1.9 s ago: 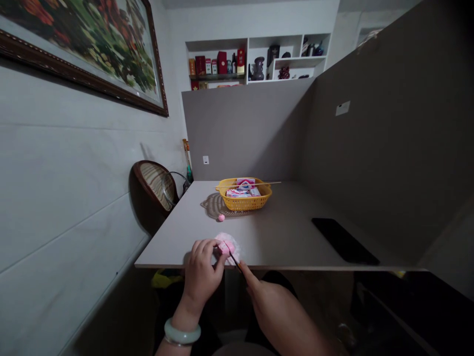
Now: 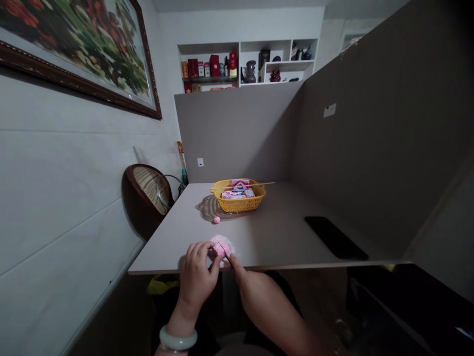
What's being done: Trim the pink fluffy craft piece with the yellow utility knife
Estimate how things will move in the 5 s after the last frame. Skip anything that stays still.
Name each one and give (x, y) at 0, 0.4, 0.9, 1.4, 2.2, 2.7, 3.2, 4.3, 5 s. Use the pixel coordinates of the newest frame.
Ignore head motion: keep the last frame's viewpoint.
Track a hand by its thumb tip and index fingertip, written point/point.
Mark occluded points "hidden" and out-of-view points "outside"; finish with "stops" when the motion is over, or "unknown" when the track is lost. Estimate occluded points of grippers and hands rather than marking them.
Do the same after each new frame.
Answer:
yellow utility knife: (227, 257) (227, 256) (233, 263) (230, 260) (228, 257) (225, 254) hidden (225, 255) (235, 265)

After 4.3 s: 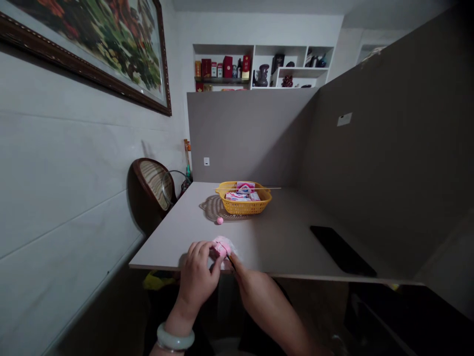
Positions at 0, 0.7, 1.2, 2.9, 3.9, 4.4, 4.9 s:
yellow utility knife: (229, 257) (238, 269) (228, 256) hidden (232, 261) (231, 259) (233, 254)
right hand: (246, 282)/(233, 255) (252, 294)/(237, 263) (247, 285)/(233, 254) unknown

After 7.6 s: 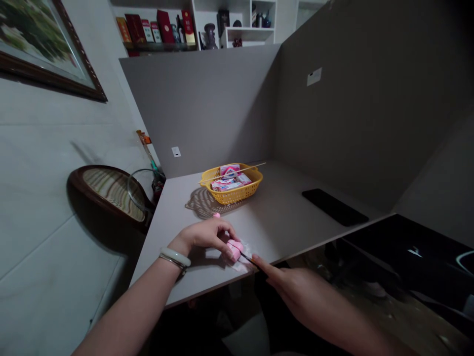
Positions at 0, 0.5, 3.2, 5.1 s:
yellow utility knife: (252, 261) (254, 263) (243, 252) (243, 251)

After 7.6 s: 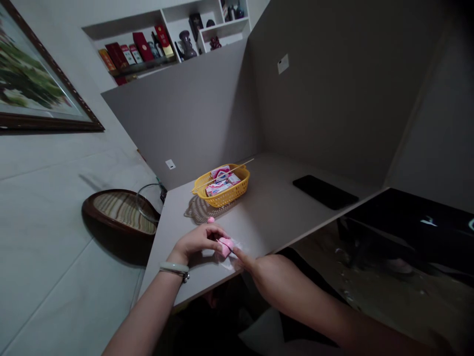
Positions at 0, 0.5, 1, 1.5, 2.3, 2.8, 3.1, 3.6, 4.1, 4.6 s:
yellow utility knife: (232, 251) (234, 250) (235, 253) (241, 255) (251, 259) (245, 256) (249, 256) (257, 257) (261, 258) (270, 252)
right hand: (260, 269)/(235, 244) (262, 269)/(237, 244) (262, 268)/(236, 246) (267, 271)/(239, 251) (271, 272)/(250, 253) (261, 264)/(241, 252) (264, 266)/(245, 252) (268, 263)/(251, 252) (264, 259)/(247, 250) (271, 254)/(255, 241)

